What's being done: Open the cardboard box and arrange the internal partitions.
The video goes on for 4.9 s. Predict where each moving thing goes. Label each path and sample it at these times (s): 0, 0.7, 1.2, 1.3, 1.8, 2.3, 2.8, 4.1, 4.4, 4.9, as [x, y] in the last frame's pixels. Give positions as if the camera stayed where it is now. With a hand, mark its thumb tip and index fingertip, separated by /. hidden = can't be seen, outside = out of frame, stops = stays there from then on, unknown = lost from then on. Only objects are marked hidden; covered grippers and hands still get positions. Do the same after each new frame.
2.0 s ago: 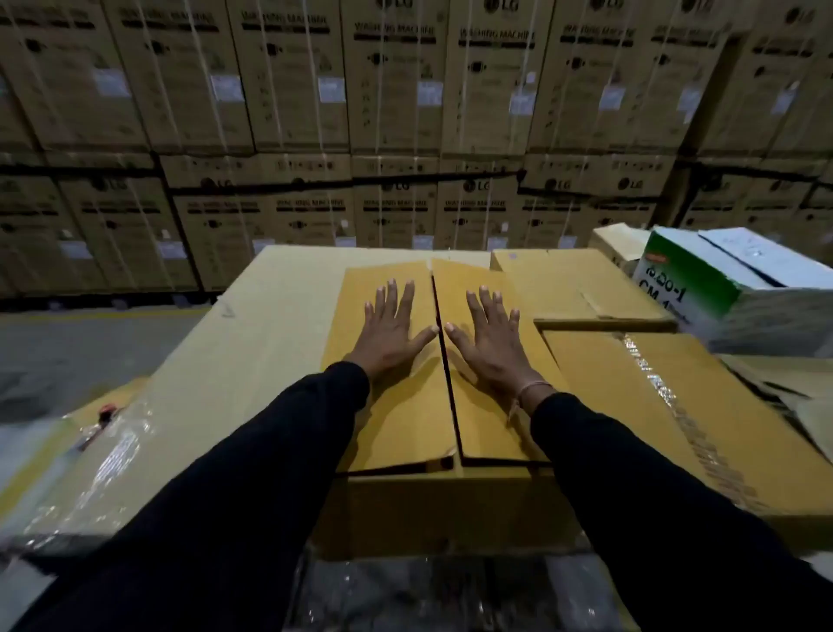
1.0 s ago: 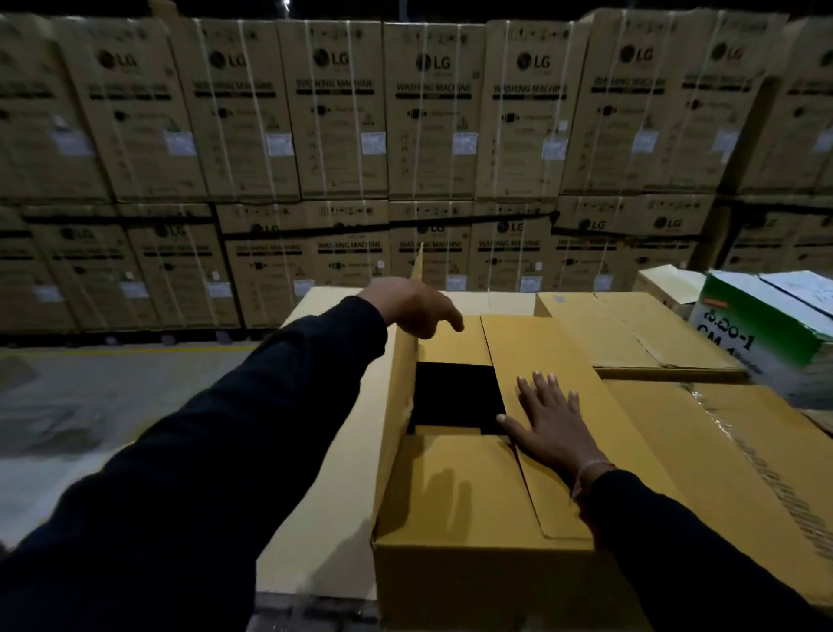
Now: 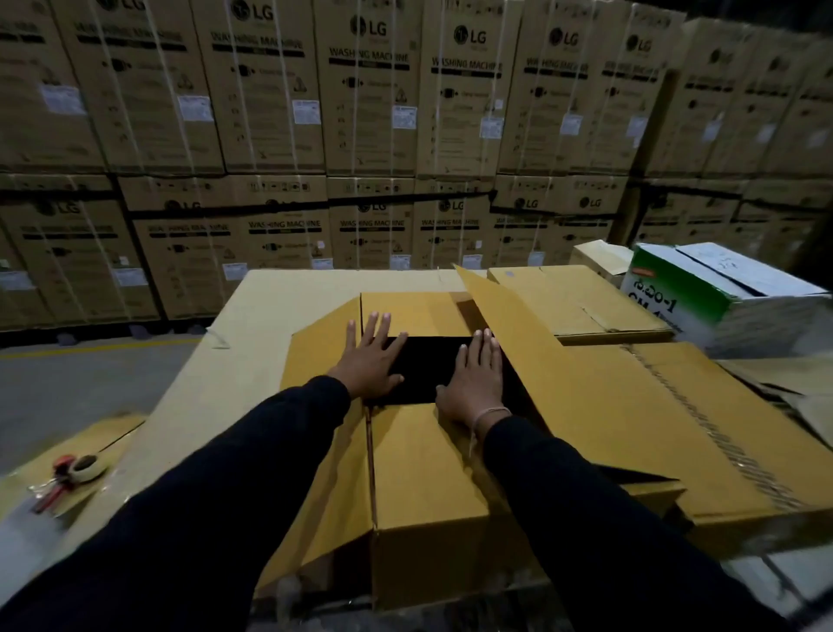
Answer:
large yellow-brown cardboard box: [462, 417] [478, 426] [448, 426] [438, 418] [436, 392] [434, 424] [445, 404] [442, 423] [433, 416] [407, 421]
left hand: [402, 377]/[403, 331] [447, 352]/[448, 318] [461, 301]/[455, 300] [452, 279]/[454, 272] [456, 285]/[459, 248] [492, 359]/[477, 348] [557, 361]/[539, 380] [658, 536]/[576, 490] [625, 521]/[555, 494] [561, 522]/[512, 486]
right hand: [439, 380]/[468, 340] [572, 345]/[583, 319] [549, 334]/[554, 319] [544, 331]/[549, 315] [539, 331]/[545, 310] [540, 328]/[543, 308] [572, 353]/[569, 335] [654, 460]/[654, 429] [646, 454]/[643, 424] [613, 463]/[614, 431]

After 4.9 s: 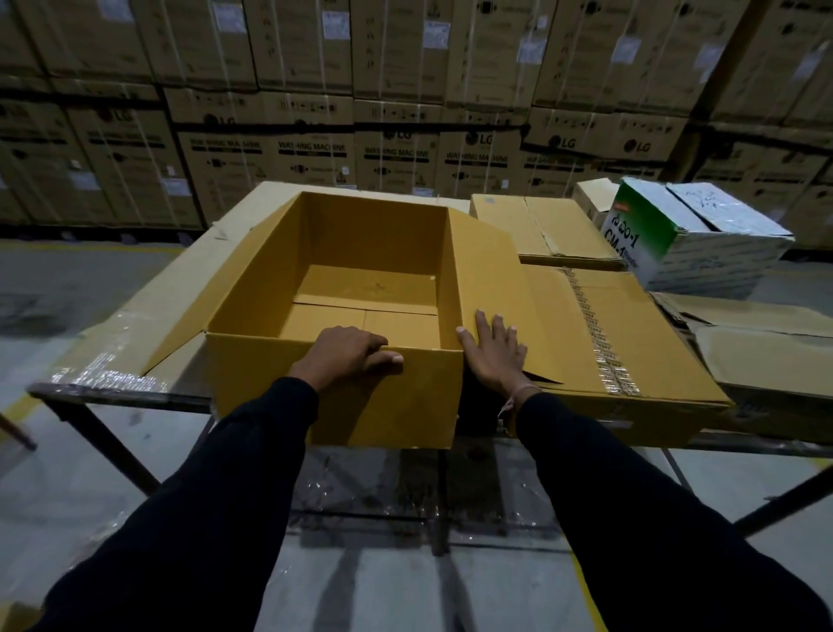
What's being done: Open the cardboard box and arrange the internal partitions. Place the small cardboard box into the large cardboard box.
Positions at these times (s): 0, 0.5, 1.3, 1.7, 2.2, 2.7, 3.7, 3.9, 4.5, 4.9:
large yellow-brown cardboard box: [354, 310] [338, 317] stops
small cardboard box with blue logo: [541, 232] [541, 232] [541, 232] [541, 232] [541, 232] [541, 232] [541, 215] [552, 203] [554, 157] [524, 166]
left hand: [398, 358]/[382, 339] [490, 356]/[480, 321] [602, 339]/[580, 316] [592, 310]/[570, 290] [577, 277]/[560, 262] [575, 266]/[555, 254] [516, 218]/[485, 213] [525, 200]/[499, 190] [529, 138]/[504, 120] [499, 139]/[468, 113]
right hand: [461, 329]/[482, 313] [490, 347]/[497, 325] [625, 342]/[634, 321] [615, 319]/[621, 299] [603, 293]/[608, 276] [591, 266]/[603, 250] [565, 231]/[585, 221] [572, 218]/[591, 214] [582, 171]/[598, 171] [559, 177]/[571, 180]

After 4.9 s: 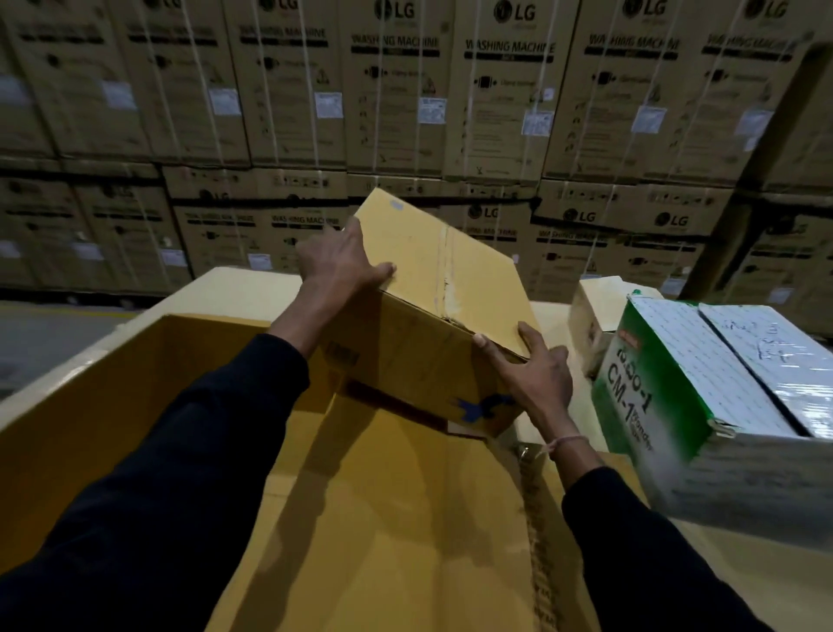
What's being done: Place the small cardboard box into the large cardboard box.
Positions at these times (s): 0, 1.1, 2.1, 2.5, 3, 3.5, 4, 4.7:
small cardboard box with blue logo: [436, 306] [378, 414] [38, 389] outside [101, 516] [112, 519] [116, 525] [130, 508]
left hand: [393, 266]/[348, 227] [267, 392]/[197, 372] outside outside [2, 544]/[7, 486] outside outside [122, 507]/[153, 465]
right hand: [482, 336]/[520, 324] [507, 442]/[548, 397] [53, 460]/[193, 380] [4, 605]/[184, 487] [140, 599]/[200, 585] [117, 615]/[267, 543] outside/[260, 583] [86, 616]/[239, 536]

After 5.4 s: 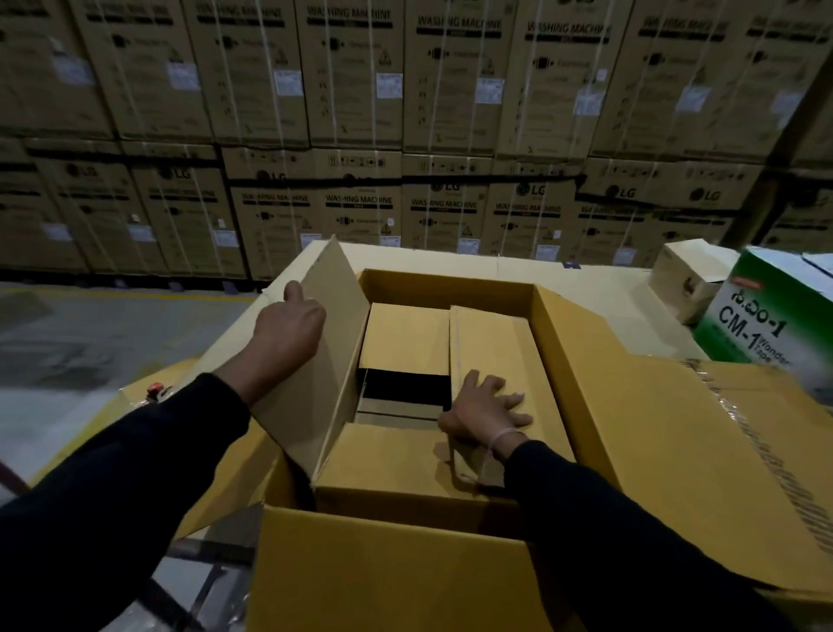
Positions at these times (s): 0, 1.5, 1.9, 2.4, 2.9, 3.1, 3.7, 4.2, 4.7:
small cardboard box with blue logo: [423, 397] [437, 403] [436, 409] [437, 389] [441, 403] [440, 403] [441, 395] [442, 405] [440, 403]
left hand: [303, 318]/[303, 314] [357, 323]/[358, 298] [359, 307]/[359, 259] [357, 317]/[358, 296] [358, 318]/[358, 303] [357, 327]/[360, 307] [350, 316]/[349, 311] [330, 328]/[332, 323] [314, 327]/[302, 306]
right hand: [444, 423]/[474, 382] [499, 397]/[511, 335] [491, 339]/[509, 327] [516, 278]/[501, 246] [502, 322]/[499, 279] [480, 358]/[484, 324] [481, 367]/[498, 400] [530, 537]/[499, 476] [555, 445]/[594, 378]

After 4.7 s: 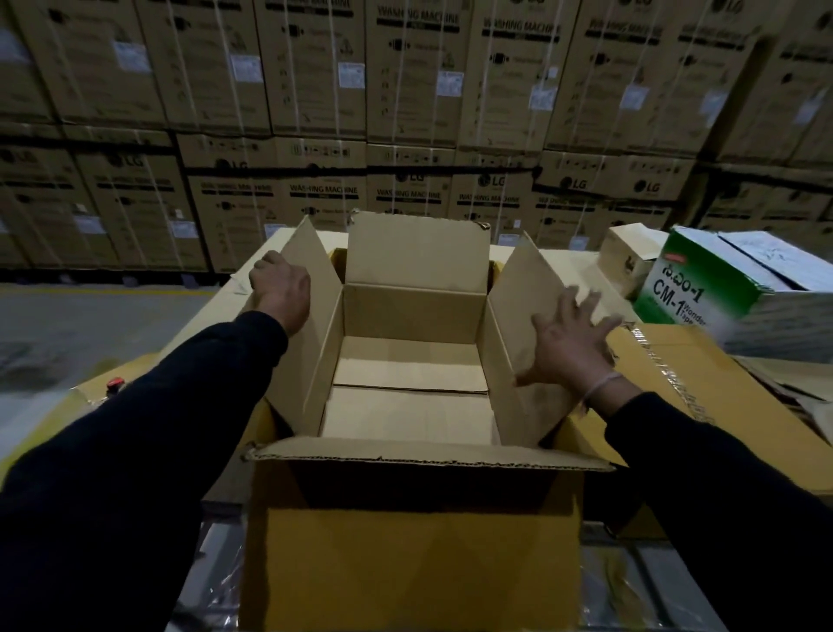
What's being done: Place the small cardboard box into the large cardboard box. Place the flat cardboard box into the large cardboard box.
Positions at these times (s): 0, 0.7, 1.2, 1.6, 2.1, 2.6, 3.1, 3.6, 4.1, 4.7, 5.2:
flat cardboard box with printed tape: [696, 404] [696, 404] [696, 404] [696, 404] [696, 404] [696, 404] [696, 404] [625, 431] [626, 457] [637, 501] [648, 482]
left hand: [293, 294]/[280, 275] [315, 289]/[307, 261] [302, 307]/[293, 284] [314, 314]/[305, 290] [425, 310]/[423, 256] [696, 411]/[675, 357] [741, 422]/[702, 382] [677, 341]/[650, 319] [677, 345]/[646, 332] [735, 398]/[691, 370] [811, 541]/[767, 479]
right hand: [510, 383]/[541, 328] [515, 348]/[535, 308] [531, 348]/[549, 318] [526, 347]/[543, 315] [521, 349]/[549, 293] [712, 404]/[731, 375] [773, 442]/[788, 413] [718, 386]/[725, 364] [718, 394]/[724, 373] [793, 469]/[790, 434] outside/[827, 459]

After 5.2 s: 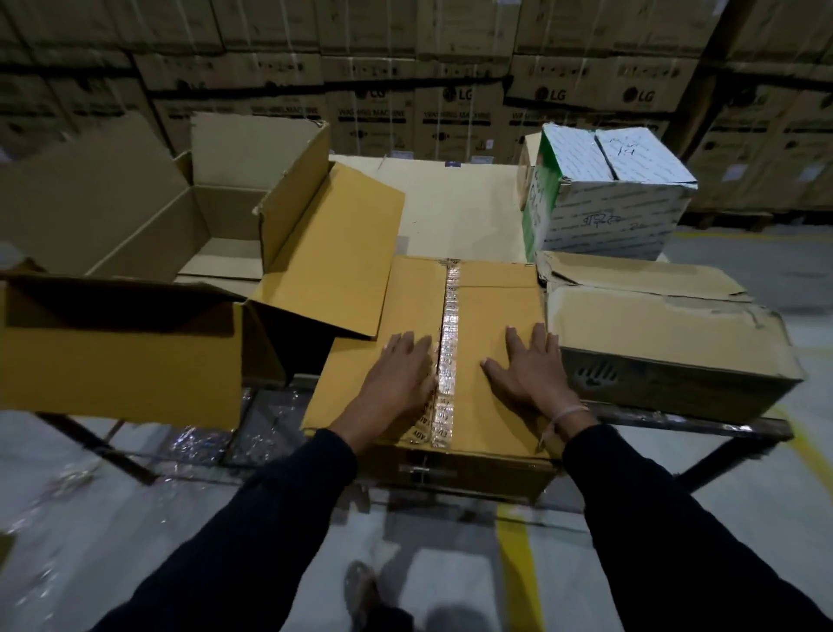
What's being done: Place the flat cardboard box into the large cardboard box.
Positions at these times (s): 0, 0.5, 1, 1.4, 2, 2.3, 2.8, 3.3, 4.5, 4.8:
flat cardboard box with printed tape: [445, 365] [443, 366] [442, 389] [438, 410] [438, 529] [453, 592] [480, 599] [439, 323] outside [102, 33]
left hand: [435, 377]/[426, 332] [386, 387]/[351, 360] [379, 389]/[330, 375] [379, 401]/[328, 385] [356, 511]/[297, 463] [357, 571]/[292, 499] [347, 572]/[277, 475] [300, 262]/[217, 199] outside [19, 2]/outside
right hand: [484, 357]/[515, 325] [486, 383]/[522, 351] [501, 382]/[546, 377] [496, 402]/[539, 399] [508, 531]/[578, 528] [543, 617]/[627, 630] outside [590, 322]/[720, 340] outside outside

